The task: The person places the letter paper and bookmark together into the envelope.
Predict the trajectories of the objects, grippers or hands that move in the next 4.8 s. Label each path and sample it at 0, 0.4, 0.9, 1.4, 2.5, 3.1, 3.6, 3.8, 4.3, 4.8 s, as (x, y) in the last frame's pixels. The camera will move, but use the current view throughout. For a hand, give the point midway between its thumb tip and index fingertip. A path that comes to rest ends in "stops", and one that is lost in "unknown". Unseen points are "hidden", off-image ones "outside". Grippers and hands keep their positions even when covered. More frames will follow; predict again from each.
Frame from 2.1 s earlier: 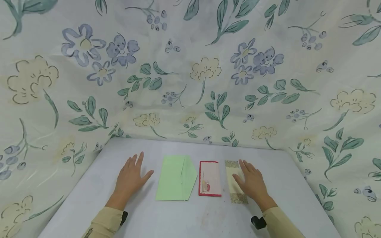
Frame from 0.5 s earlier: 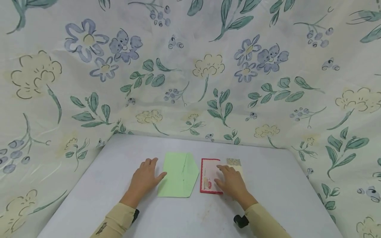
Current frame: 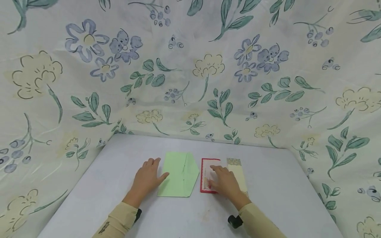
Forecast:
left hand: (154, 165) (157, 166) (160, 165) (163, 166) (169, 168) (171, 169) (171, 171) (173, 172) (176, 176) (176, 179)
right hand: (199, 173) (197, 173) (194, 174) (192, 174) (188, 174) stops

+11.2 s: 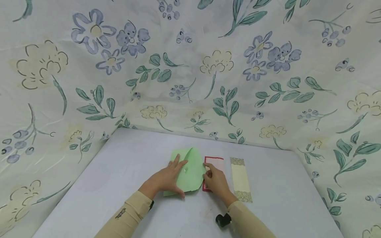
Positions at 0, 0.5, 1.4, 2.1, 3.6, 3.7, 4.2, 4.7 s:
red-bordered letter paper: (215, 167) (215, 167) (215, 167) (215, 167) (216, 175) stops
right hand: (194, 168) (197, 167) (203, 167) (207, 167) (211, 168) stops

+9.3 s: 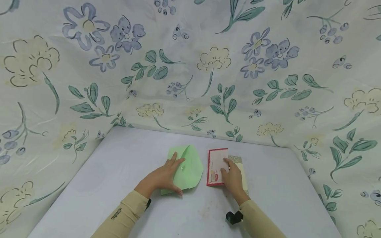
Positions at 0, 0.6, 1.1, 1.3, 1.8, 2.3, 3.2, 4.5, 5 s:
red-bordered letter paper: (218, 167) (217, 167) (217, 165) (217, 165) (216, 164) (215, 163) (210, 162) (205, 163) (203, 164)
right hand: (213, 163) (212, 162) (212, 161) (211, 160) (211, 159) (210, 159) (206, 158) (200, 159) (198, 159)

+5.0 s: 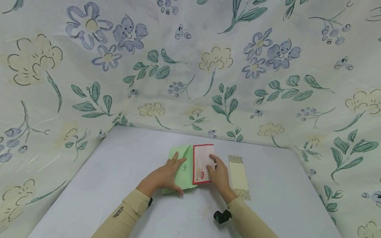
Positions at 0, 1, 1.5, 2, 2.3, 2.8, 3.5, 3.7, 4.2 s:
red-bordered letter paper: (204, 164) (200, 165) (199, 165) (197, 166) (196, 166) (195, 166) (190, 168) stops
right hand: (199, 159) (196, 159) (194, 160) (191, 162) (190, 162) (192, 161) (187, 164) stops

